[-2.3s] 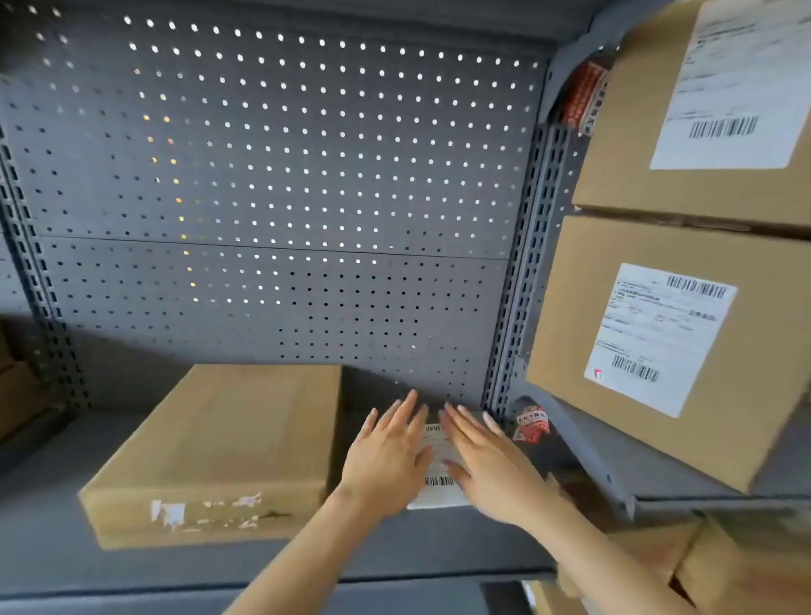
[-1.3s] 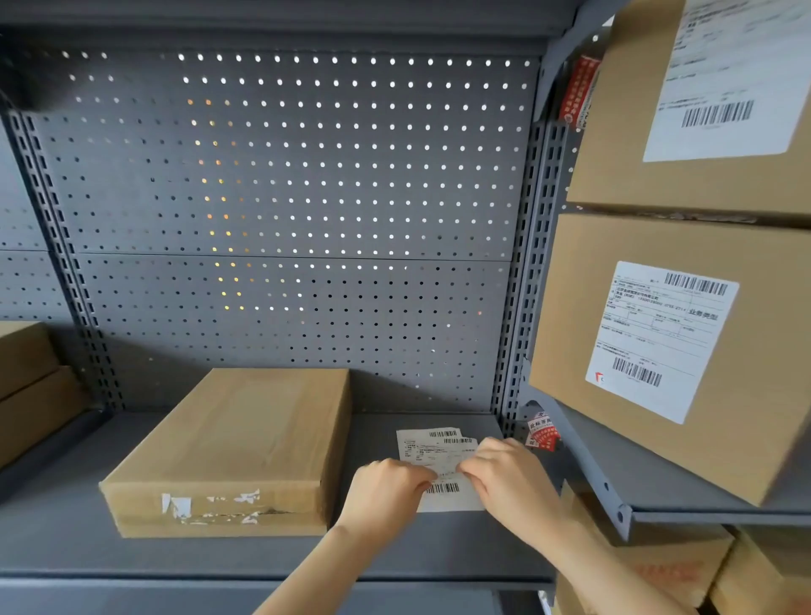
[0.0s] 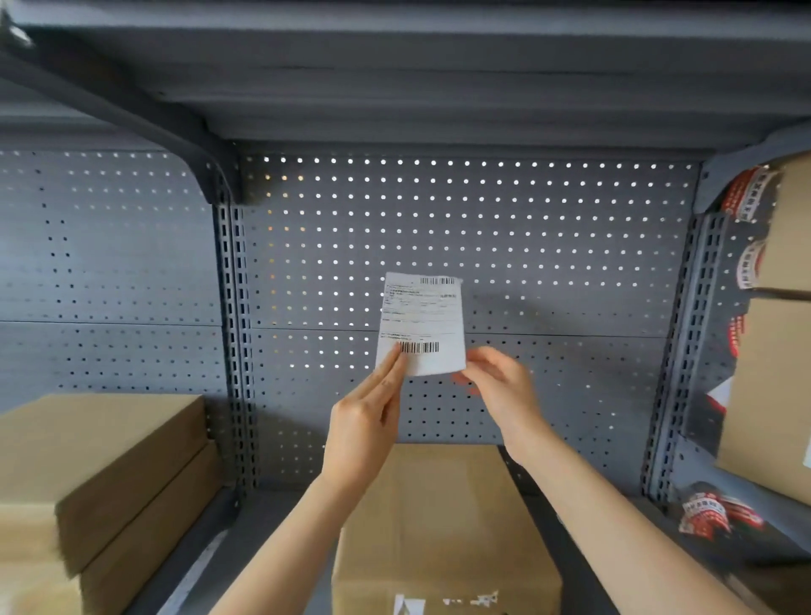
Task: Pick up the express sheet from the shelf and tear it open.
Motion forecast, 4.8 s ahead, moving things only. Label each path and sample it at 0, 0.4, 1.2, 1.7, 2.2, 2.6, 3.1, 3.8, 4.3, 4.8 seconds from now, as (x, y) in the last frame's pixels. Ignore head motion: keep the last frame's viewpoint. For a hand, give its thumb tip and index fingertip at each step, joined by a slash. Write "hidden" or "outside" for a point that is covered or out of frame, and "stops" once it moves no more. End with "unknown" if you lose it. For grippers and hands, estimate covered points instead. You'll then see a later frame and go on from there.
white printed shipping label: (422, 323) (380, 317) (385, 324) (412, 333) (443, 397) (444, 401) (448, 400) (440, 388) (445, 391) (427, 391)
translucent white backing paper: hidden hidden hidden hidden hidden hidden (455, 384) (463, 385) (475, 389) (490, 389)
left hand: (394, 386)/(404, 355) (358, 384)/(370, 352) (365, 388)/(378, 358) (404, 389)/(404, 356) (451, 375)/(451, 374) (451, 371)/(459, 370) (429, 369)/(437, 383) (410, 366)/(423, 381) (415, 371)/(427, 386) (383, 378)/(396, 390)
right hand: (458, 360)/(451, 362) (432, 357)/(422, 368) (429, 367)/(424, 375) (450, 368)/(446, 374) (455, 376)/(451, 380) (454, 383)/(445, 385) (466, 388)/(465, 396) (488, 382)/(480, 393) (474, 385)/(483, 404) (505, 382)/(508, 395)

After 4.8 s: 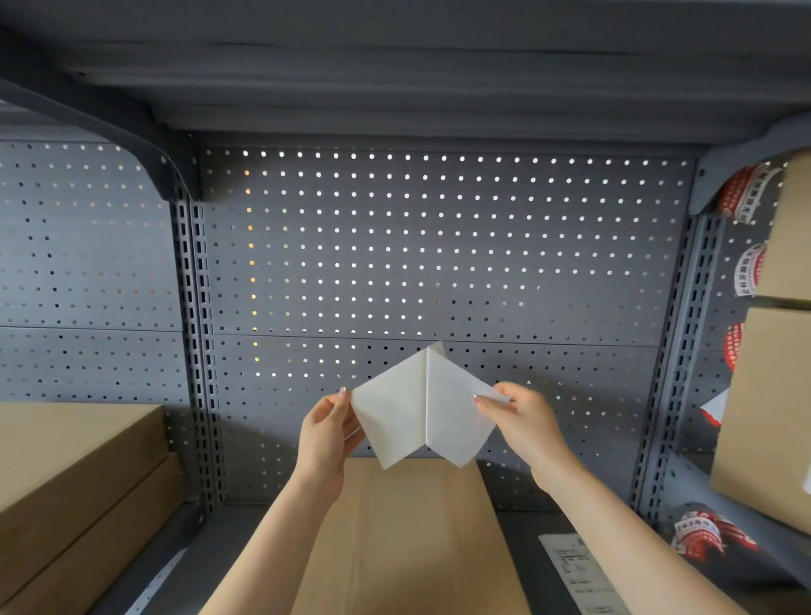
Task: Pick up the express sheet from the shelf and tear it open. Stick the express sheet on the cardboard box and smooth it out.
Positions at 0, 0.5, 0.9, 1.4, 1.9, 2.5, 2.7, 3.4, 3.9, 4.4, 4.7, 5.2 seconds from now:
white printed shipping label: (392, 407) (351, 406) (328, 418) (446, 441) (451, 446) (387, 441) (372, 436) (394, 405) (408, 410) (409, 467) (411, 498) (408, 499)
translucent white backing paper: (460, 406) (470, 399) (506, 412) (566, 483) (583, 542) stops
left hand: (347, 391)/(361, 405) (287, 400)/(300, 413) (288, 405)/(300, 422) (405, 411)/(414, 431) (413, 414)/(424, 434) (364, 399)/(372, 408) (367, 408)/(371, 407) (411, 451)/(366, 379) (386, 439)/(391, 426) (386, 515)/(389, 470) (384, 545)/(386, 490) (381, 553)/(383, 493)
right hand: (479, 397)/(481, 411) (514, 391)/(516, 402) (525, 395)/(523, 399) (589, 461)/(577, 463) (567, 482)/(554, 486) (398, 406)/(389, 419) (386, 403)/(378, 422) (421, 408)/(417, 399) (434, 448)/(436, 432) (440, 520)/(437, 466) (441, 544)/(434, 487) (438, 554)/(431, 495)

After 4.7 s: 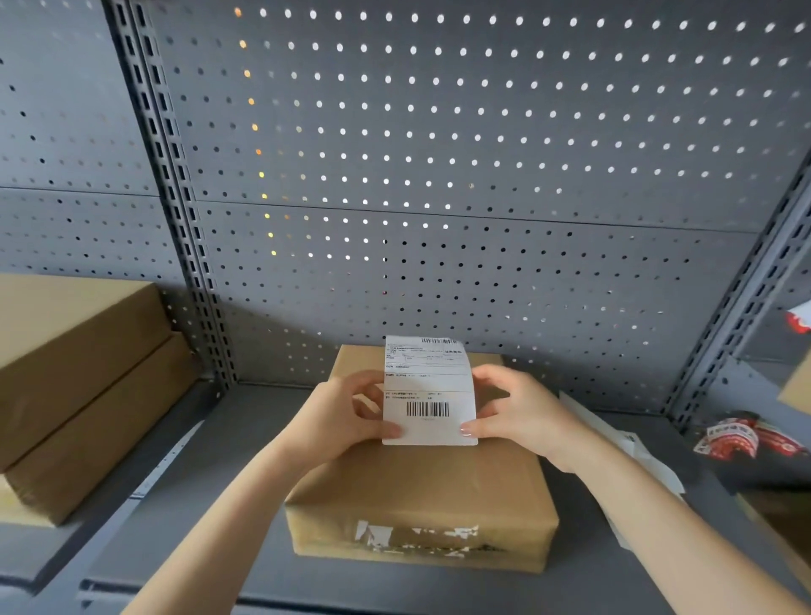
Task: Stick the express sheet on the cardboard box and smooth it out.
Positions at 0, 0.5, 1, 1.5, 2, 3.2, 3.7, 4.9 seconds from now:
left hand: (399, 435)/(402, 381) (396, 442)/(399, 384) (406, 444)/(399, 376) (401, 433)/(394, 384) (402, 437)/(392, 373) (412, 410)/(393, 363) (413, 403)/(392, 369) (414, 397)/(391, 362)
right hand: (461, 438)/(456, 380) (457, 448)/(453, 389) (450, 452)/(462, 405) (452, 444)/(463, 403) (451, 441)/(461, 400) (438, 412)/(454, 362) (438, 404)/(452, 357) (435, 399)/(453, 363)

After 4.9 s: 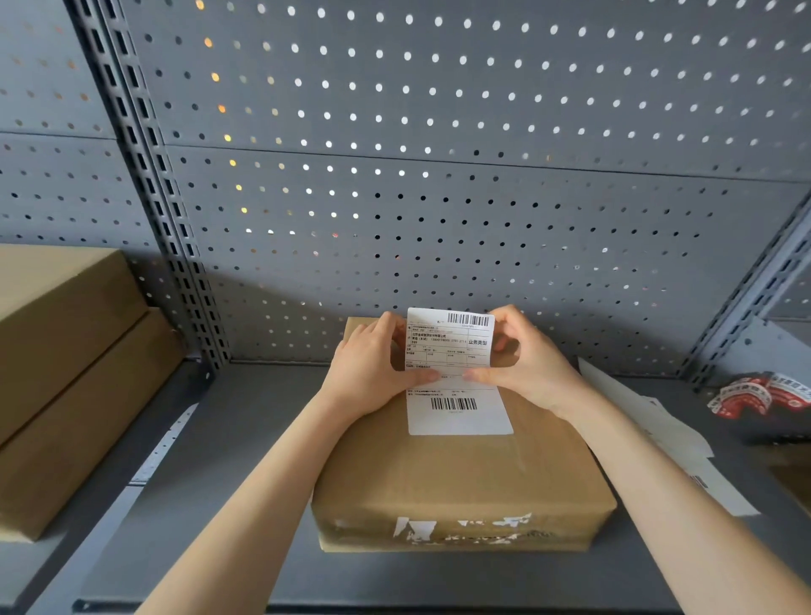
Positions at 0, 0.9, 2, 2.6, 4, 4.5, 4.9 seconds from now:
left hand: (440, 373)/(409, 335) (437, 367)/(416, 317) (439, 346)/(409, 326) (435, 330)/(394, 327) (421, 316)/(374, 317) (389, 326)/(369, 315) (439, 334)/(370, 311)
right hand: (462, 374)/(481, 334) (460, 366)/(477, 325) (452, 346)/(473, 331) (452, 331)/(478, 332) (455, 322)/(491, 316) (487, 323)/(503, 318) (451, 333)/(500, 328)

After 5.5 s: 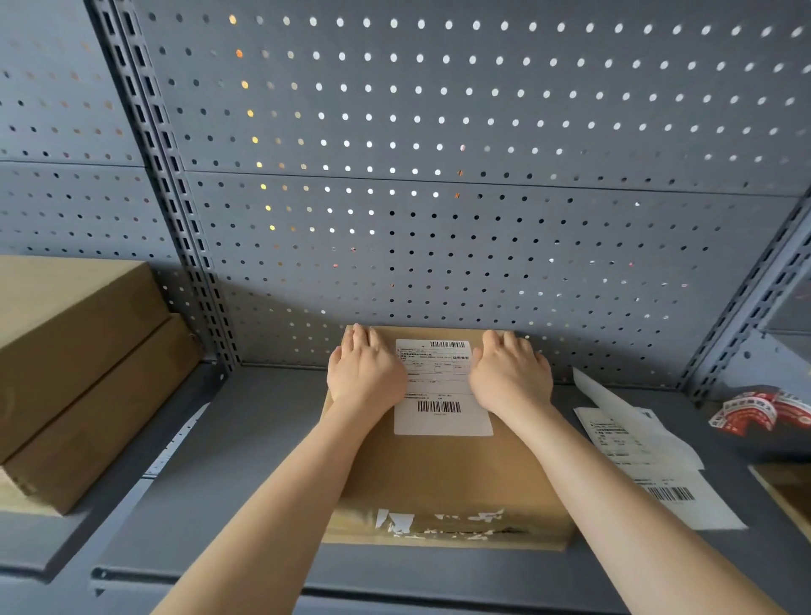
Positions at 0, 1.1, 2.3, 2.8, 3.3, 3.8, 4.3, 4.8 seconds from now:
left hand: (385, 347)/(368, 326) (391, 358)/(374, 333) (384, 375)/(374, 344) (430, 392)/(366, 352) (388, 390)/(371, 356) (424, 410)/(364, 362) (379, 406)/(371, 364) (373, 406)/(370, 365)
right hand: (481, 348)/(489, 346) (482, 362)/(495, 345) (492, 384)/(497, 359) (441, 395)/(504, 370) (495, 397)/(499, 369) (453, 413)/(502, 380) (502, 413)/(496, 380) (512, 412)/(496, 381)

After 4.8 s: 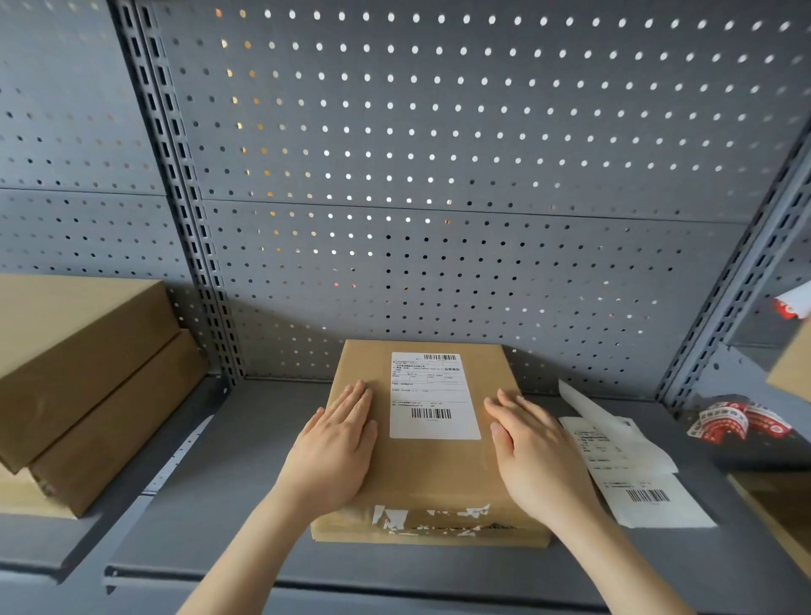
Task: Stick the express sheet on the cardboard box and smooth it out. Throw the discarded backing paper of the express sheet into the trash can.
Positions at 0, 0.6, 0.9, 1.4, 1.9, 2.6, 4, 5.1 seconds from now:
translucent white backing paper: (620, 430) (620, 430) (620, 430) (602, 416) (622, 433) (620, 409) outside outside
left hand: (371, 411)/(368, 375) (383, 412)/(370, 379) (408, 413)/(392, 375) (565, 409)/(565, 372) (602, 428)/(619, 393) (596, 399)/(598, 395) outside outside
right hand: (497, 417)/(484, 389) (498, 418)/(485, 389) (499, 420)/(495, 389) (614, 436)/(623, 414) (638, 448)/(660, 430) (654, 424)/(660, 419) outside outside

